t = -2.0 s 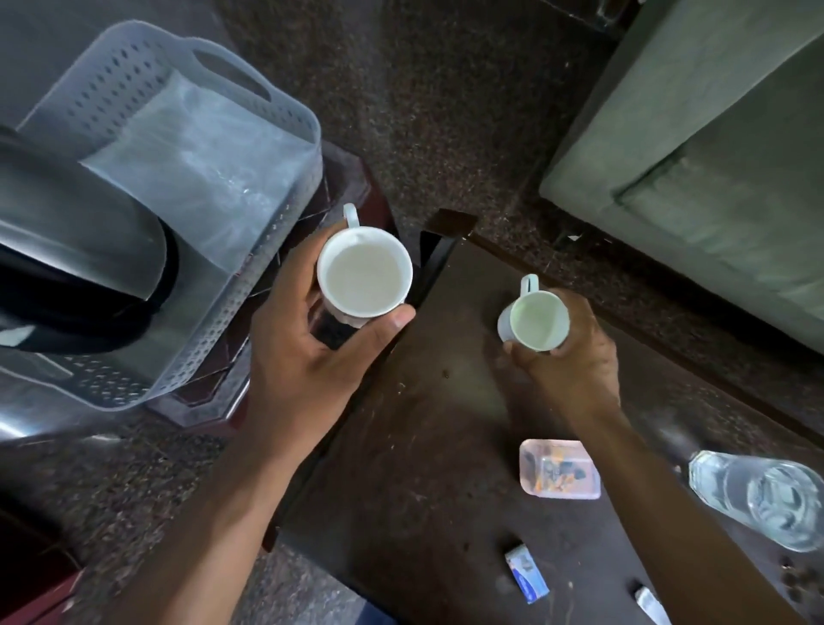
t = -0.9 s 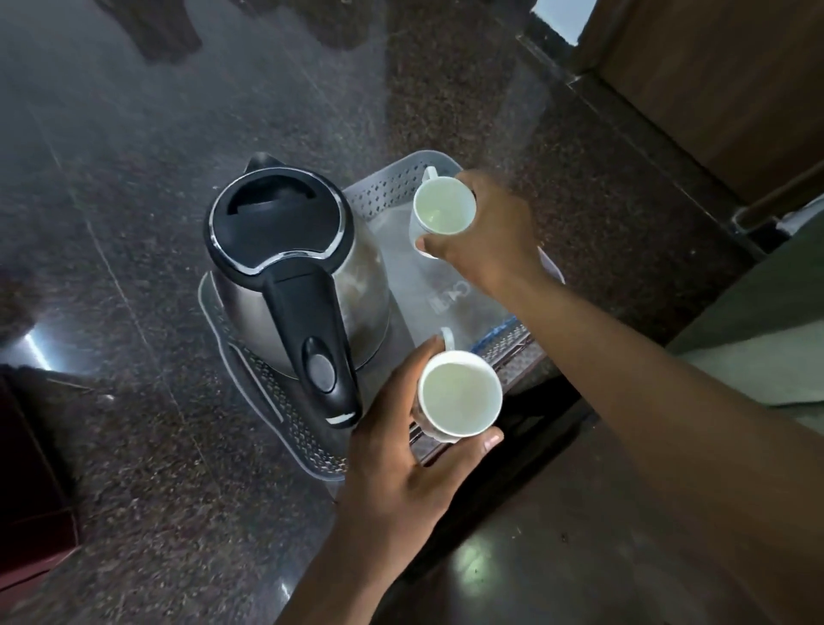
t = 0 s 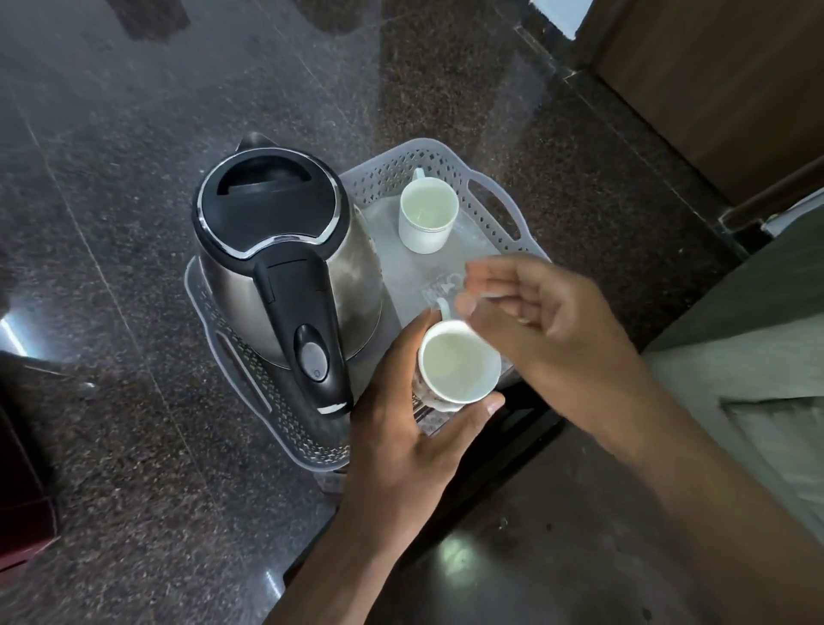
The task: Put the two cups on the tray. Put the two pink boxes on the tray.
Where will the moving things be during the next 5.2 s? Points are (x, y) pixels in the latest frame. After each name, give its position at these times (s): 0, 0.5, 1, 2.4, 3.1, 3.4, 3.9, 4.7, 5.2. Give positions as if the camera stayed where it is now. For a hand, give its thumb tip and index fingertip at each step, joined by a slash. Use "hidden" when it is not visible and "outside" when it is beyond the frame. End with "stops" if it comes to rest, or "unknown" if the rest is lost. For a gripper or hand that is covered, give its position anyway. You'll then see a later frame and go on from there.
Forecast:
white cup with gold pattern: (457, 366) (473, 321) (475, 251) hidden hidden hidden hidden hidden (485, 261)
left hand: (488, 391)/(427, 316) (494, 370)/(426, 284) (468, 377)/(446, 317) outside outside outside outside outside outside
right hand: (455, 302)/(464, 266) (448, 356)/(472, 290) (447, 266)/(483, 228) outside outside outside outside outside outside

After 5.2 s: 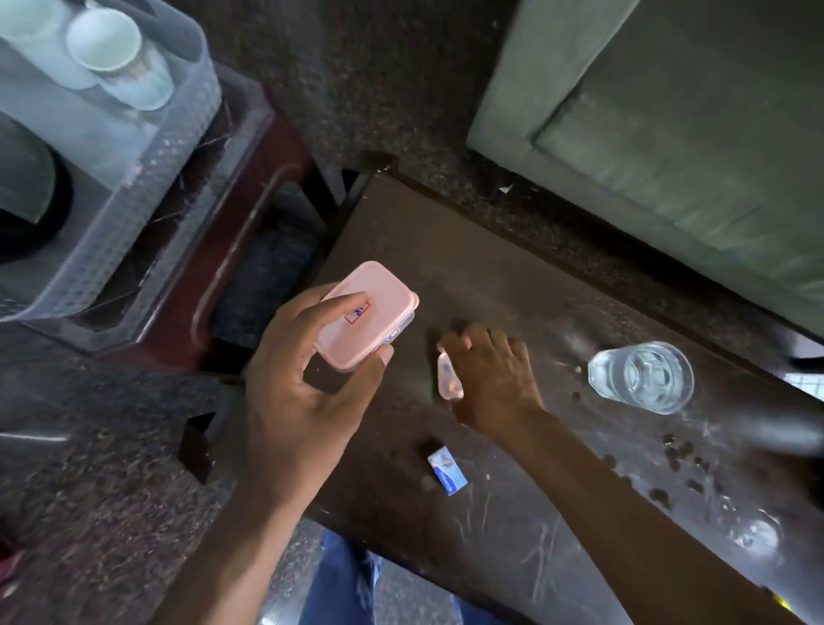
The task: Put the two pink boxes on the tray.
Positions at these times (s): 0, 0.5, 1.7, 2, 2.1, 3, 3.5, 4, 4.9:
small box with pink lid: (366, 316) (168, 261) (69, 247) (84, 250) (90, 251) (123, 217) (116, 126) (128, 129) (93, 134)
pink box with colorful contents: (449, 376) (346, 269) outside outside outside stops
left hand: (378, 348)/(352, 307) (184, 284)/(143, 254) (66, 261)/(16, 226) (81, 266)/(20, 226) (83, 266)/(23, 228) (52, 224)/outside (96, 239)/(23, 188) (105, 243)/(49, 195) (167, 256)/(154, 217)
right hand: (459, 400)/(444, 342) (330, 305)/(331, 231) outside/(12, 69) (32, 110)/(32, 92) (44, 112)/(30, 90) (141, 191)/(73, 151) (92, 143)/(65, 86) (118, 143)/(102, 103) (210, 176)/(198, 162)

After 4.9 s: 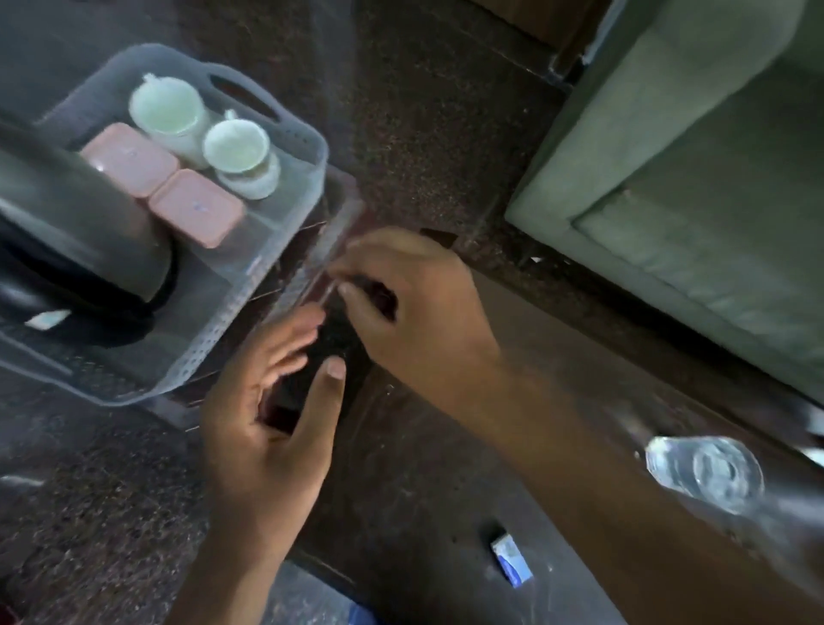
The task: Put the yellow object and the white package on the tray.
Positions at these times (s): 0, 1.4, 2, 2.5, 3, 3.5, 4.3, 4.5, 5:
yellow stick packet: hidden outside outside (671, 580) (595, 526) (507, 486) (554, 514) (545, 483) (401, 378)
white sachet: hidden (690, 623) (690, 623) (690, 623) (631, 597) (612, 579) (623, 578) (617, 554) (472, 346)
left hand: (325, 358)/(310, 317) outside outside (679, 536)/(694, 534) (618, 522)/(619, 506) (528, 479)/(535, 460) (575, 510)/(582, 490) (550, 482)/(559, 472) (401, 375)/(419, 351)
right hand: (361, 281)/(350, 268) outside outside (699, 622)/(699, 597) (645, 606)/(642, 589) (617, 567)/(612, 551) (630, 583)/(616, 572) (601, 520)/(611, 523) (476, 342)/(475, 317)

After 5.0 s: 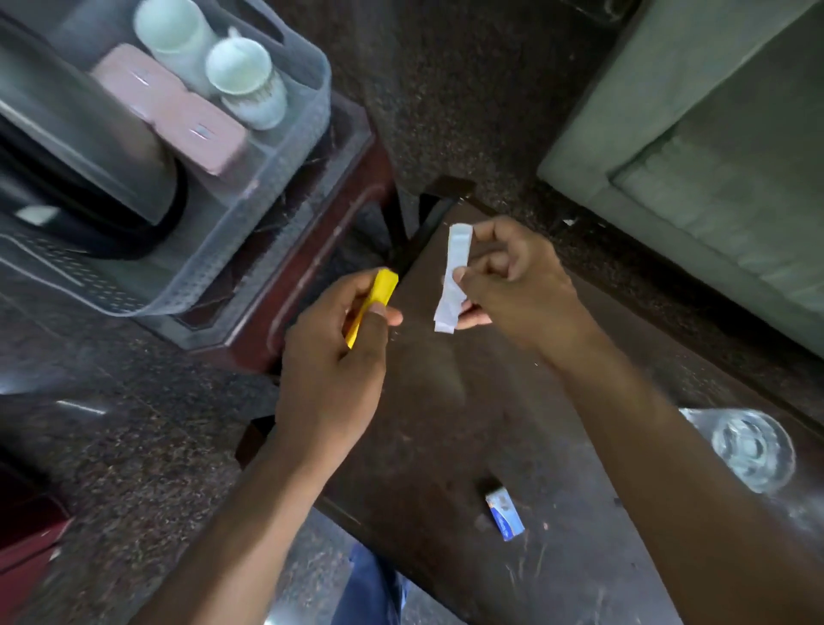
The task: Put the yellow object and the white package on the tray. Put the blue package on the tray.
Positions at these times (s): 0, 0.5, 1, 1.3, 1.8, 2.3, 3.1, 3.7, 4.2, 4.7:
yellow stick packet: (372, 304) (245, 196) (206, 169) (211, 171) (211, 173) (212, 165) (233, 127) (244, 135) (249, 140) (249, 140)
white sachet: (453, 277) (273, 103) (254, 110) (269, 166) (260, 175) (269, 151) stops
left hand: (374, 302)/(391, 276) (231, 182)/(238, 156) (190, 153)/(197, 126) (197, 162)/(199, 128) (194, 163)/(201, 131) (198, 155)/(176, 118) (231, 180)/(171, 136) (236, 198)/(216, 162) (258, 221)/(246, 183) (421, 361)/(419, 313)
right hand: (460, 274)/(457, 245) (287, 94)/(269, 82) (244, 110)/(227, 120) (273, 129)/(255, 146) (250, 134)/(234, 153) (253, 88)/(216, 103) (259, 80)/(238, 84) (273, 78)/(256, 83) (394, 198)/(361, 190) (494, 412)/(478, 384)

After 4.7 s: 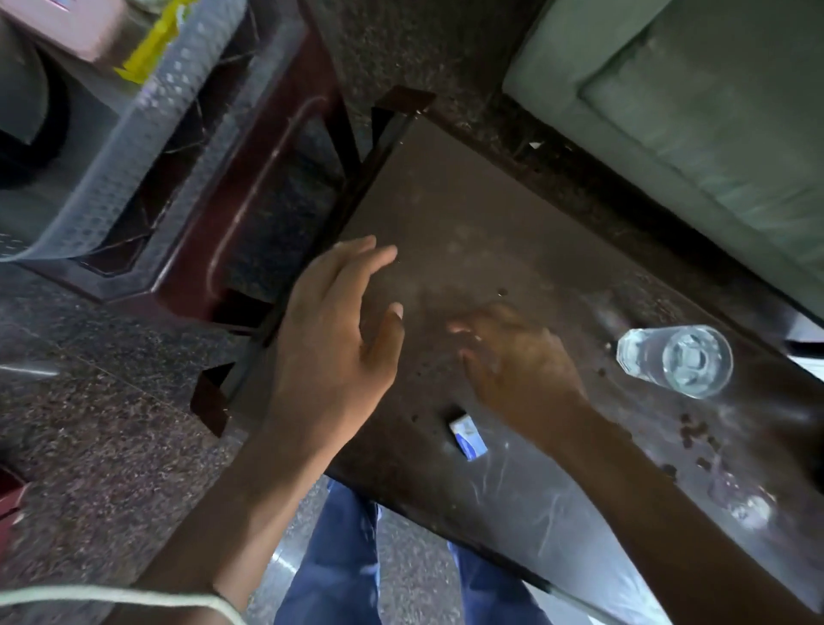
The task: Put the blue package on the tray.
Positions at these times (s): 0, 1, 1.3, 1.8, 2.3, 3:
small blue package: (467, 437) (477, 427) (463, 381) (283, 240) (96, 71) (104, 63)
left hand: (389, 304)/(384, 251) (418, 447)/(420, 373) (423, 436)/(417, 361) (308, 273)/(257, 184) (132, 123)/outside (100, 102)/(88, 32)
right hand: (466, 352)/(450, 325) (470, 440)/(476, 421) (466, 391)/(451, 359) (301, 242)/(288, 231) (129, 75)/(126, 63) (177, 20)/outside

